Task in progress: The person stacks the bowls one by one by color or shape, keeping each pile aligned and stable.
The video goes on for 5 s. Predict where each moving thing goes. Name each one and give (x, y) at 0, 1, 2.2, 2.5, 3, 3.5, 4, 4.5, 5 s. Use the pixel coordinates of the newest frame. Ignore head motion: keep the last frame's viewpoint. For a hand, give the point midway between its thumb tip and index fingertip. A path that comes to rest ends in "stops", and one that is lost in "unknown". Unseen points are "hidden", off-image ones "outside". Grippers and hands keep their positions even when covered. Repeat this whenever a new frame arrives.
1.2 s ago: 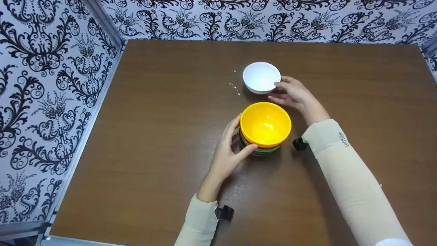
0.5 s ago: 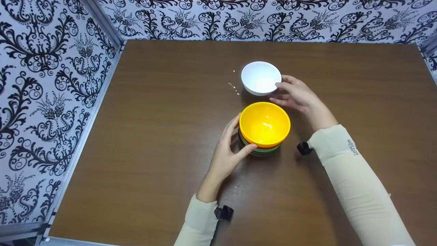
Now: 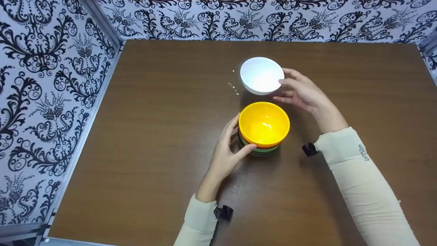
white bowl: (262, 75) (266, 89) (267, 111) (267, 114) (267, 116) (266, 118) stops
right hand: (278, 77) (285, 85) (284, 117) (283, 120) (283, 122) (282, 123) stops

